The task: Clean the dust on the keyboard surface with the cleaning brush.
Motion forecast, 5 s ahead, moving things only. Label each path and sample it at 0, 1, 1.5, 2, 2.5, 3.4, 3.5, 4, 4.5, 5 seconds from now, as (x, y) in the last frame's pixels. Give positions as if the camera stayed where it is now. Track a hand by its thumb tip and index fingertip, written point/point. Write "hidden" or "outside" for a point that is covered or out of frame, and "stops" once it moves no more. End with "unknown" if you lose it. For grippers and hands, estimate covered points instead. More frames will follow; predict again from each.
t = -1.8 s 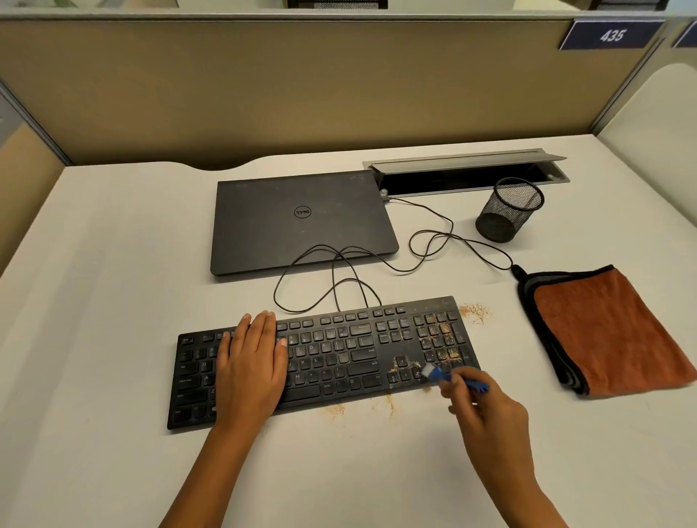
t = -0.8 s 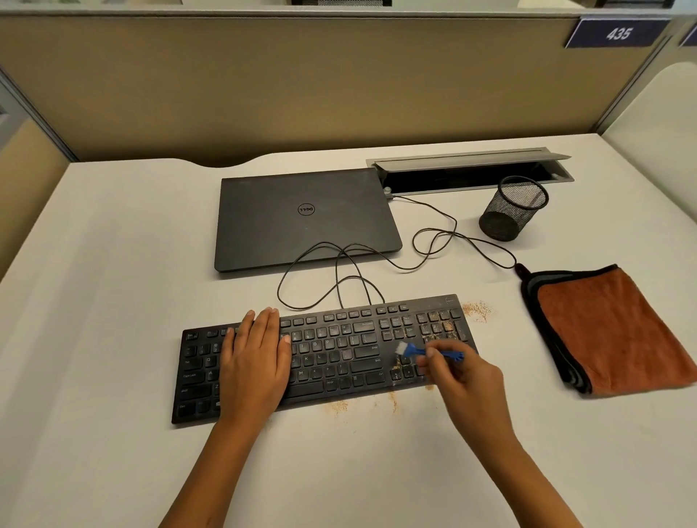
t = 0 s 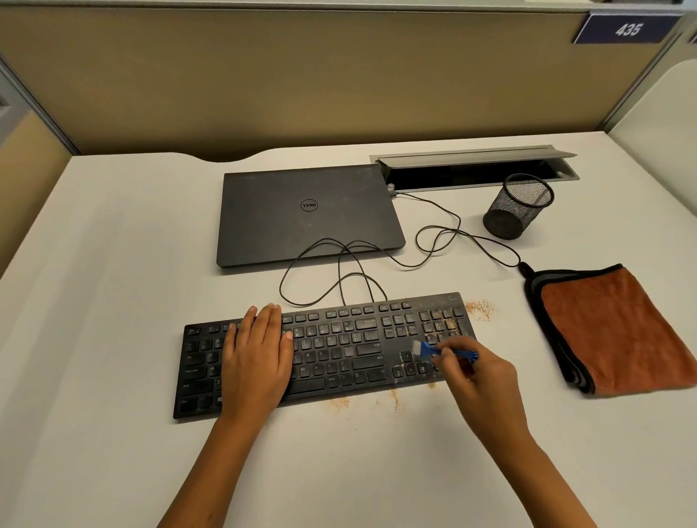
small blue cleaning brush: (443, 352) (424, 371) (432, 370) (421, 366) (421, 378) (410, 390) (410, 395) (404, 305) (396, 316) (395, 307)
right hand: (441, 353)/(437, 345) (421, 367)/(415, 368) (431, 364)/(422, 367) (419, 369)/(411, 365) (417, 371)/(410, 371) (406, 388)/(401, 389) (404, 383)/(399, 390) (407, 300)/(395, 304) (396, 308)/(394, 322) (393, 304)/(389, 313)

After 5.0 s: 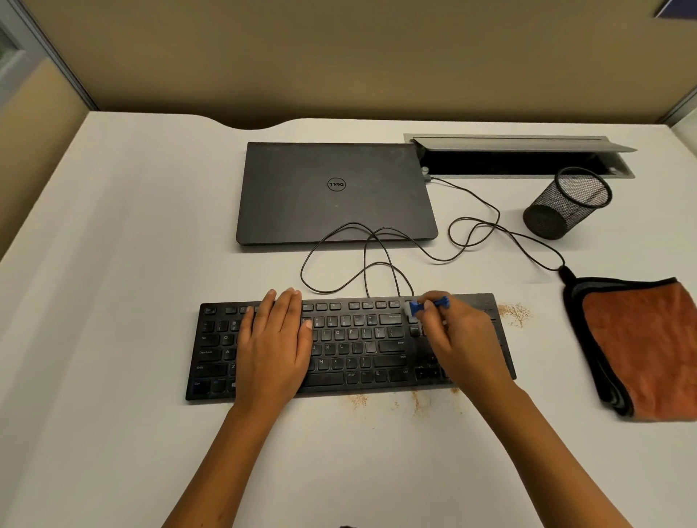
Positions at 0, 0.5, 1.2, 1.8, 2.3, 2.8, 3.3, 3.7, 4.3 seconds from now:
small blue cleaning brush: (427, 306) (430, 327) (440, 320) (458, 304) (454, 317) (466, 325) (470, 319) (438, 313) (432, 324)
right hand: (425, 304)/(419, 312) (434, 318)/(427, 329) (441, 319)/(429, 321) (462, 298)/(449, 308) (455, 311)/(446, 327) (471, 315)/(460, 335) (472, 316)/(459, 322) (441, 312)/(427, 313) (440, 331)/(426, 324)

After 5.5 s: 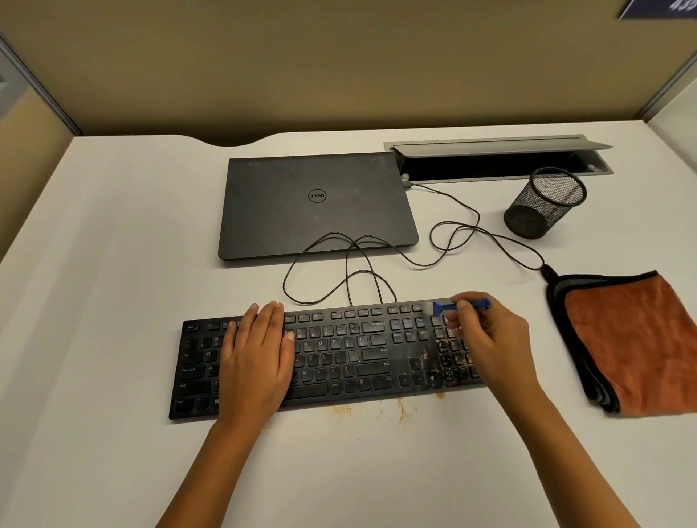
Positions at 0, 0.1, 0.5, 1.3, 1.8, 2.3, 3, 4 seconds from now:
small blue cleaning brush: (456, 306) (449, 308) (450, 324) (448, 340) (434, 333) (457, 309) (452, 310) (462, 348)
right hand: (461, 303)/(449, 304) (455, 304)/(442, 311) (454, 321)/(444, 327) (449, 338)/(437, 343) (441, 323)/(428, 330) (465, 302)/(452, 307) (451, 313)/(440, 309) (465, 340)/(449, 345)

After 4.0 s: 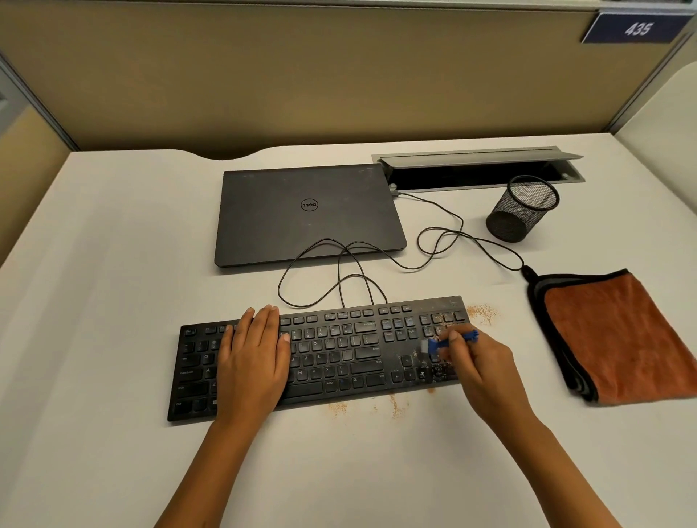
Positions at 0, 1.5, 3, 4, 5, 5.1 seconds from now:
small blue cleaning brush: (449, 342) (431, 369) (415, 360) (426, 370) (413, 372) (418, 370)
right hand: (451, 334)/(436, 340) (430, 364)/(421, 368) (416, 347)/(411, 359) (425, 364)/(418, 375) (414, 367)/(409, 379) (418, 365)/(414, 380)

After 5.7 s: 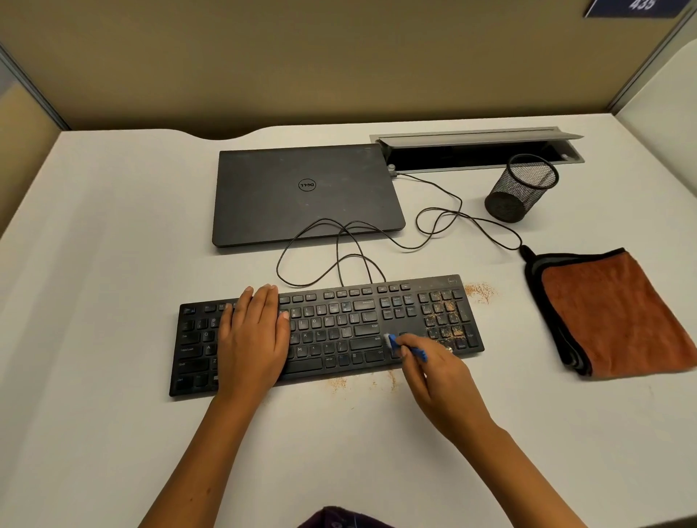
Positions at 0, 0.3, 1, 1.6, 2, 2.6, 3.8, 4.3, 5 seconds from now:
small blue cleaning brush: (405, 347) (405, 348) (411, 346) (414, 336) (398, 349) (414, 349) (423, 358) (398, 374) (416, 363)
right hand: (399, 349)/(395, 342) (398, 355)/(394, 344) (410, 347)/(397, 345) (412, 337)/(400, 327) (392, 348)/(393, 353) (408, 346)/(402, 351) (414, 362)/(411, 351) (390, 375)/(382, 370) (408, 360)/(400, 356)

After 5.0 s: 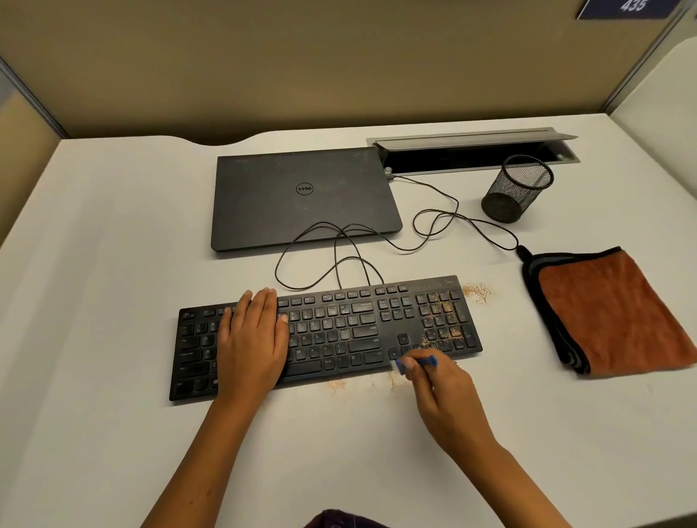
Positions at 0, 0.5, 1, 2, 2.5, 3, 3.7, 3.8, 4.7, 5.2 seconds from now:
small blue cleaning brush: (414, 364) (425, 351) (430, 349) (439, 362) (422, 374) (439, 343) (455, 346) (443, 345) (436, 346) (427, 340)
right hand: (407, 361)/(398, 357) (421, 354)/(413, 341) (427, 350)/(416, 342) (438, 361)/(427, 358) (421, 367)/(412, 363) (435, 340)/(423, 343) (448, 343)/(437, 346) (443, 344)/(430, 344) (428, 343)/(421, 348) (425, 337)/(417, 340)

